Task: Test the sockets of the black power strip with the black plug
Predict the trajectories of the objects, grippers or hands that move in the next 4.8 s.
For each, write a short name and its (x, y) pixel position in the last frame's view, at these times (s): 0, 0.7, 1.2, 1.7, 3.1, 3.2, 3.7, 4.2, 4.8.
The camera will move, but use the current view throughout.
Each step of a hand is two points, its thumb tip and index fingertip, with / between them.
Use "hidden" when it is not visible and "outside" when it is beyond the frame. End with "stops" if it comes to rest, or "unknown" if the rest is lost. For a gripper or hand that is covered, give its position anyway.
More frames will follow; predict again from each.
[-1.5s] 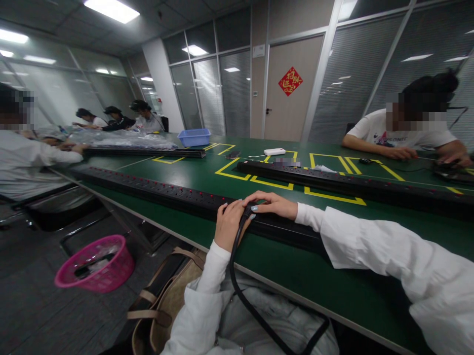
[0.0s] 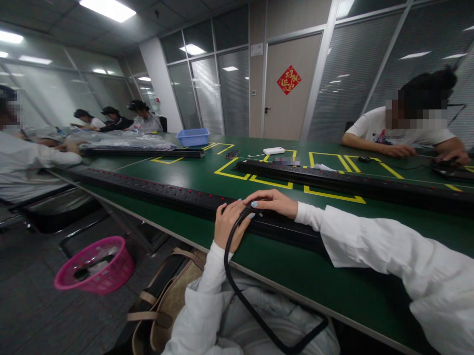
black plug with cable: (253, 207) (253, 209) (254, 209) (258, 207) (267, 204) (266, 205) (265, 207) (261, 208) (257, 209)
right hand: (254, 204)/(245, 202) (253, 208)/(247, 205) (255, 209)/(248, 203) (263, 212)/(253, 205) (273, 208)/(262, 202) (272, 210)/(262, 204) (271, 213)/(260, 208) unknown

